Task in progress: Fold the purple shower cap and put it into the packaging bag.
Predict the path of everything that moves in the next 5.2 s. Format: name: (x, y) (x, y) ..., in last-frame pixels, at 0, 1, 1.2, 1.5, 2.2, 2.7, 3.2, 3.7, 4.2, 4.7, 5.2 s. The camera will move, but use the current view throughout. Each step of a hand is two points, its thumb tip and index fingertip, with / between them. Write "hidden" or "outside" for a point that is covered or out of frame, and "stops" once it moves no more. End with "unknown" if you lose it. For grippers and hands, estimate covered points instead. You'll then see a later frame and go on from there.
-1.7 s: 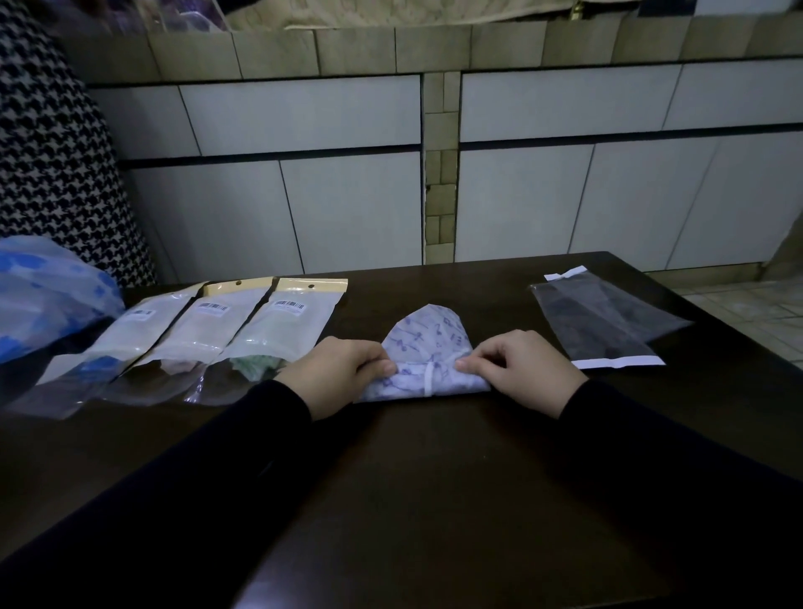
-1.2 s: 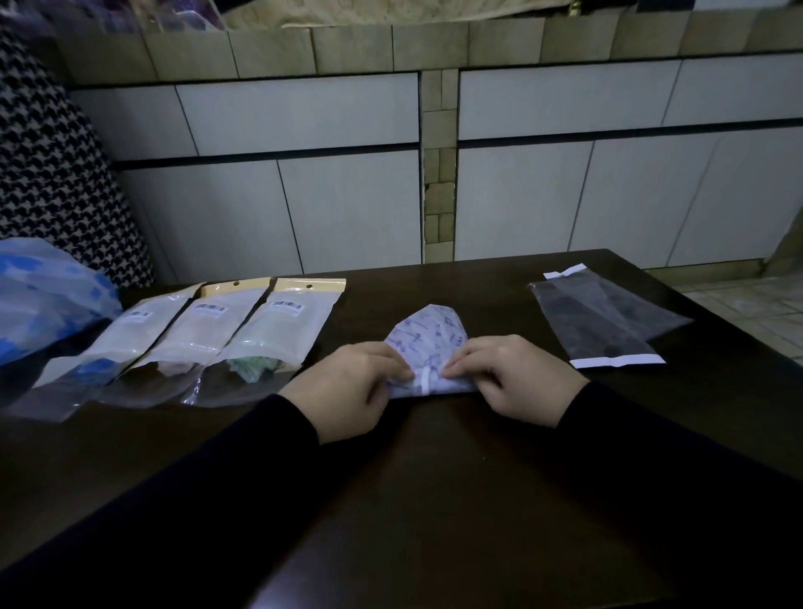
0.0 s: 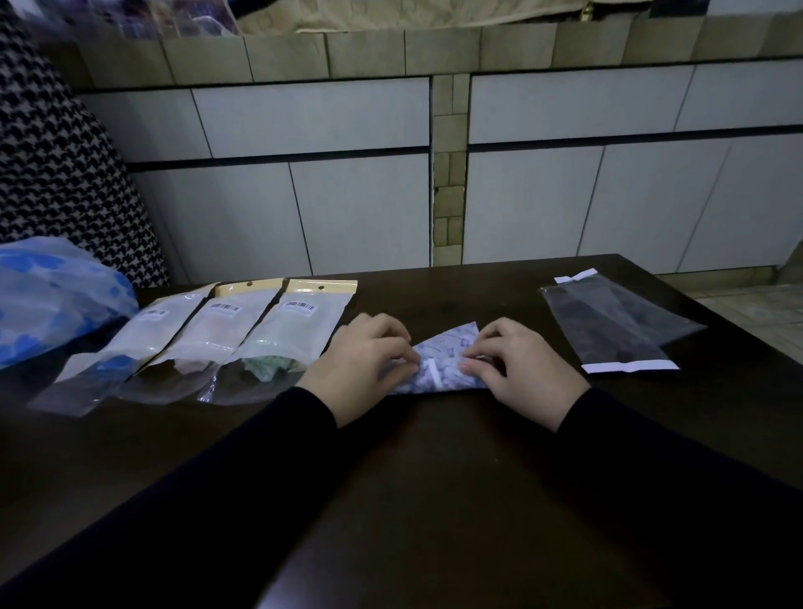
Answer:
purple patterned shower cap: (438, 364) (443, 375) (440, 377) (439, 378) (439, 371) (445, 369) (452, 374) (438, 351) (398, 366) (379, 375) (373, 359)
transparent packaging bag with white strip: (605, 329) (605, 329) (605, 329) (605, 329) (605, 329) (605, 329) (605, 329) (603, 316) (540, 332) (530, 333) (504, 371)
left hand: (413, 369)/(417, 364) (417, 378)/(424, 375) (415, 369)/(426, 365) (413, 370)/(435, 354) (423, 365)/(427, 353) (452, 368)/(439, 350) (456, 372)/(464, 338) (443, 348)/(439, 342) (406, 334)/(408, 310) (392, 340)/(399, 322) (382, 322)/(401, 303)
right hand: (460, 360)/(455, 345) (464, 372)/(460, 371) (462, 364)/(458, 364) (461, 369)/(449, 354) (460, 350)/(455, 339) (458, 366)/(444, 337) (464, 376)/(450, 353) (555, 339)/(566, 324) (541, 354)/(523, 333) (492, 344)/(485, 340) (462, 326)/(453, 340)

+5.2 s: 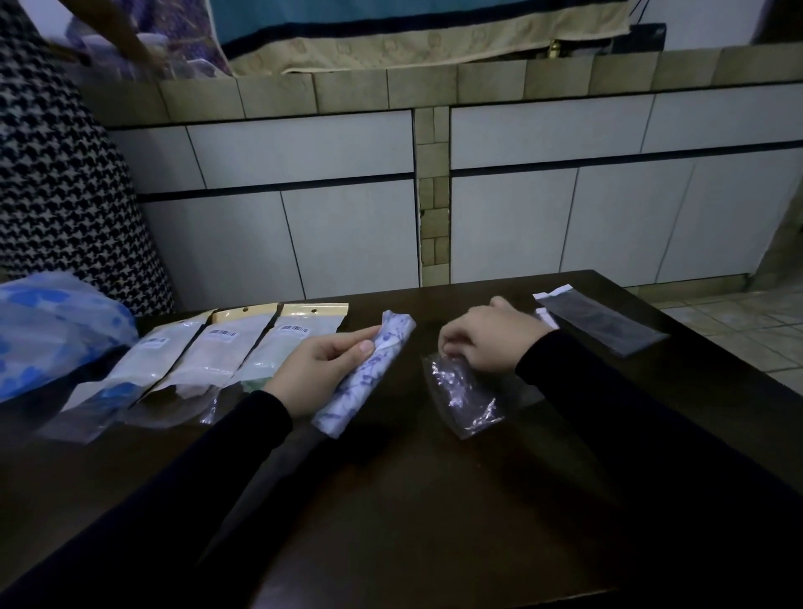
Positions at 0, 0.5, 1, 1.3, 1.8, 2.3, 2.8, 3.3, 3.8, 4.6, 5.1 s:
purple patterned shower cap: (364, 377) (398, 393) (398, 413) (388, 428) (400, 418) (395, 415) (408, 407) (426, 379) (438, 377) (456, 374) (413, 367)
transparent packaging bag with white strip: (483, 383) (485, 387) (486, 390) (483, 384) (470, 376) (472, 385) (473, 382) (467, 375) (473, 369) (472, 366) (425, 361)
left hand: (371, 341)/(388, 324) (407, 359)/(429, 335) (412, 384)/(439, 369) (399, 402)/(432, 397) (414, 388)/(438, 386) (413, 388)/(409, 389) (397, 410)/(382, 409) (402, 382)/(392, 369) (407, 373)/(406, 382) (442, 379)/(445, 380) (323, 353)/(310, 330)
right hand: (446, 342)/(438, 356) (431, 399)/(447, 389) (448, 407)/(453, 405) (450, 399)/(452, 400) (454, 383)/(437, 377) (455, 408)/(430, 389) (449, 395)/(431, 380) (462, 373)/(445, 340) (466, 372)/(462, 343) (460, 371)/(469, 337) (406, 365)/(415, 336)

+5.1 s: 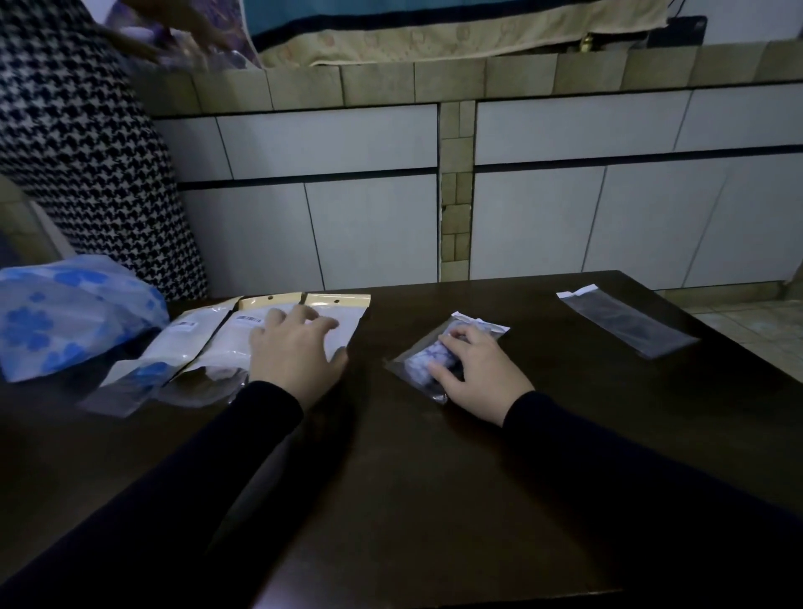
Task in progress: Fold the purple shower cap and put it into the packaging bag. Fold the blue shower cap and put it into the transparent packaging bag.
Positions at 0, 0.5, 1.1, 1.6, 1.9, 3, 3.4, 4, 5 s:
purple patterned shower cap: (433, 360) (377, 345) (374, 336) stops
transparent packaging bag with white strip: (445, 355) (385, 339) (378, 340) stops
blue floral shower cap: (75, 314) (75, 314) (75, 314) (85, 307) (64, 301) (263, 328) (404, 297) (491, 329) (511, 351)
left hand: (347, 342)/(335, 319) (325, 343)/(308, 328) (94, 360)/(65, 344) (70, 355)/(65, 342) (30, 333)/(38, 324) (156, 214)/(127, 267) (341, 277)/(352, 279) (417, 269)/(394, 264) (484, 388)/(476, 398)
right hand: (428, 358)/(437, 329) (372, 348)/(373, 319) (153, 329)/(151, 315) (98, 332)/(73, 313) (97, 330)/(78, 307) (319, 246)/(316, 276) (477, 277)/(464, 287) (591, 342)/(569, 335) (605, 378)/(624, 366)

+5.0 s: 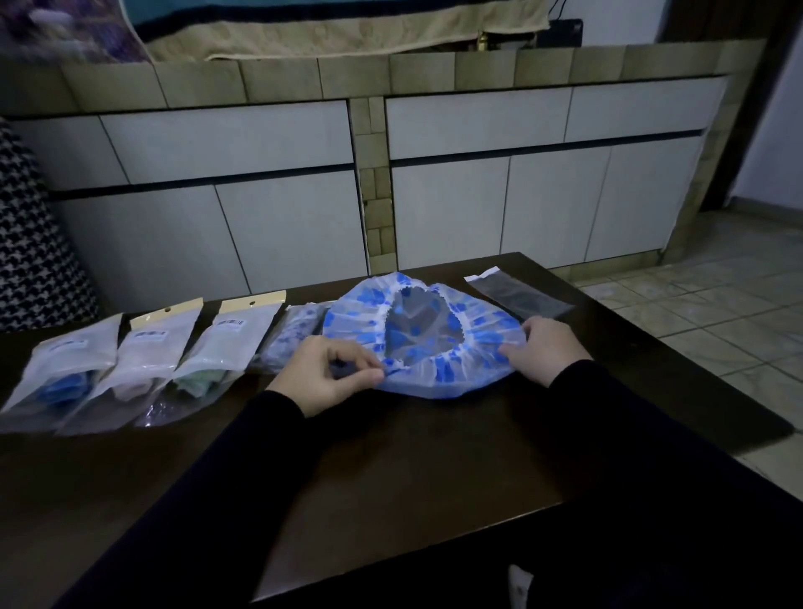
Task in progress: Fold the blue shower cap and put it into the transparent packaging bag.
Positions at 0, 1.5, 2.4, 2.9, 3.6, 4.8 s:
blue floral shower cap: (420, 335) (431, 379) (428, 391) (439, 374) (435, 377) (419, 354)
left hand: (388, 371)/(382, 382) (433, 359)/(384, 342) (433, 325)/(406, 302) (412, 351)/(359, 327) (404, 408)/(385, 351) (328, 358)/(337, 364)
right hand: (499, 348)/(515, 337) (435, 343)/(460, 336) (439, 330)/(454, 313) (424, 349)/(434, 322) (466, 374)/(466, 319) (485, 389)/(474, 369)

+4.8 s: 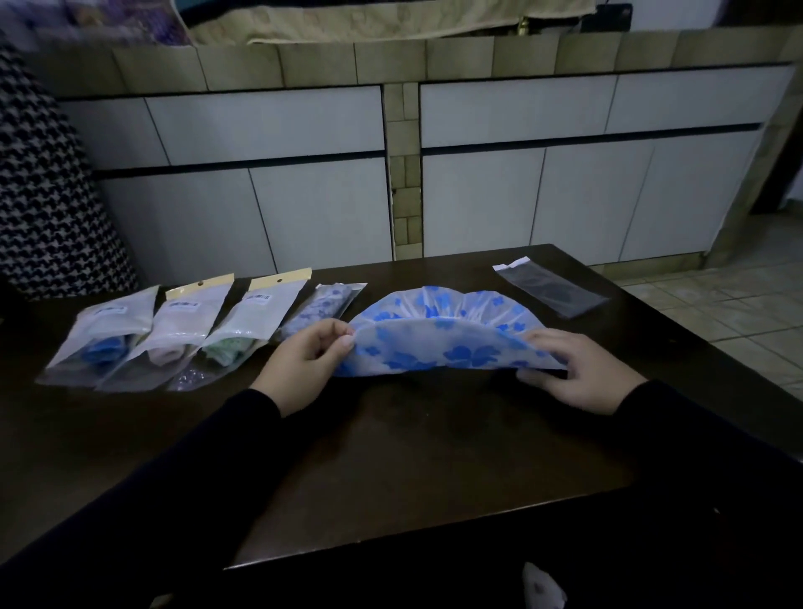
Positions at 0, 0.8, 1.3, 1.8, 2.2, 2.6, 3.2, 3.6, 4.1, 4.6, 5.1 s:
blue floral shower cap: (445, 334) (431, 346) (420, 340) (444, 338) (445, 335) (435, 335) (446, 337) (437, 344) (420, 349) (413, 350) (407, 335)
left hand: (353, 333)/(362, 340) (357, 323)/(349, 341) (356, 319)/(354, 296) (445, 333)/(442, 304) (405, 306)/(392, 287) (378, 316)/(387, 297) (429, 345)/(403, 314) (419, 341)/(387, 337) (418, 366)/(398, 330) (354, 371)/(392, 361) (391, 383)/(400, 375)
right hand: (512, 375)/(500, 355) (506, 316)/(513, 332) (472, 308)/(485, 283) (451, 321)/(445, 306) (455, 313)/(462, 290) (442, 308)/(439, 287) (459, 337)/(462, 307) (466, 334)/(464, 304) (431, 350)/(439, 306) (417, 372)/(411, 346) (466, 397)/(429, 376)

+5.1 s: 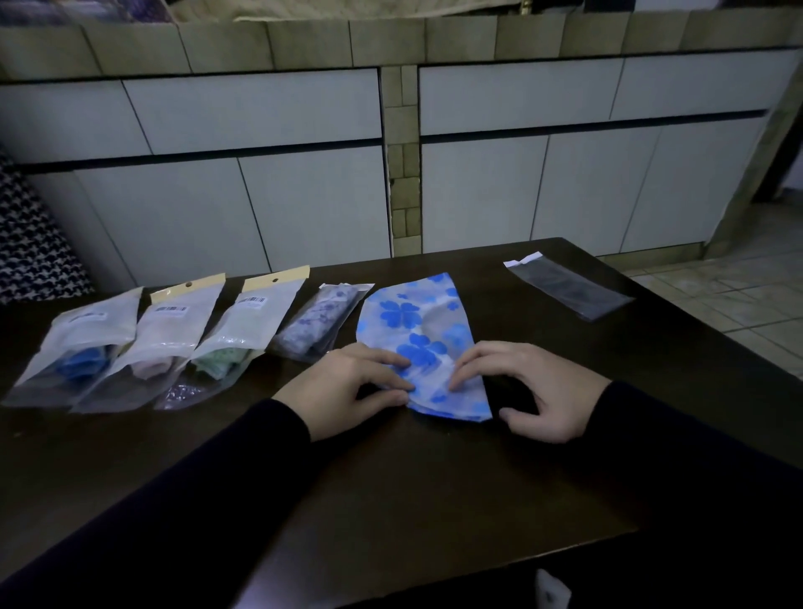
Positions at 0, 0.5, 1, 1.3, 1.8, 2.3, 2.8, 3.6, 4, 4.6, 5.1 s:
blue floral shower cap: (422, 344) (422, 338) (420, 336) (419, 336) (419, 329) (420, 328) (421, 328) (430, 338) stops
left hand: (405, 398)/(415, 387) (431, 405)/(432, 395) (432, 378)/(435, 374) (428, 392)/(440, 383) (419, 365)/(415, 374) (419, 358)/(412, 356) (417, 377)/(415, 369) (410, 367)/(419, 358) (420, 381)/(422, 367) (411, 359)/(414, 359) (415, 361)/(420, 360)
right hand: (490, 414)/(449, 390) (474, 390)/(480, 398) (466, 379)/(483, 379) (470, 392)/(461, 374) (461, 343)/(464, 350) (457, 348)/(473, 348) (457, 369)/(455, 356) (457, 362)/(439, 360) (449, 385)/(444, 373) (454, 350)/(458, 356) (451, 363)/(435, 350)

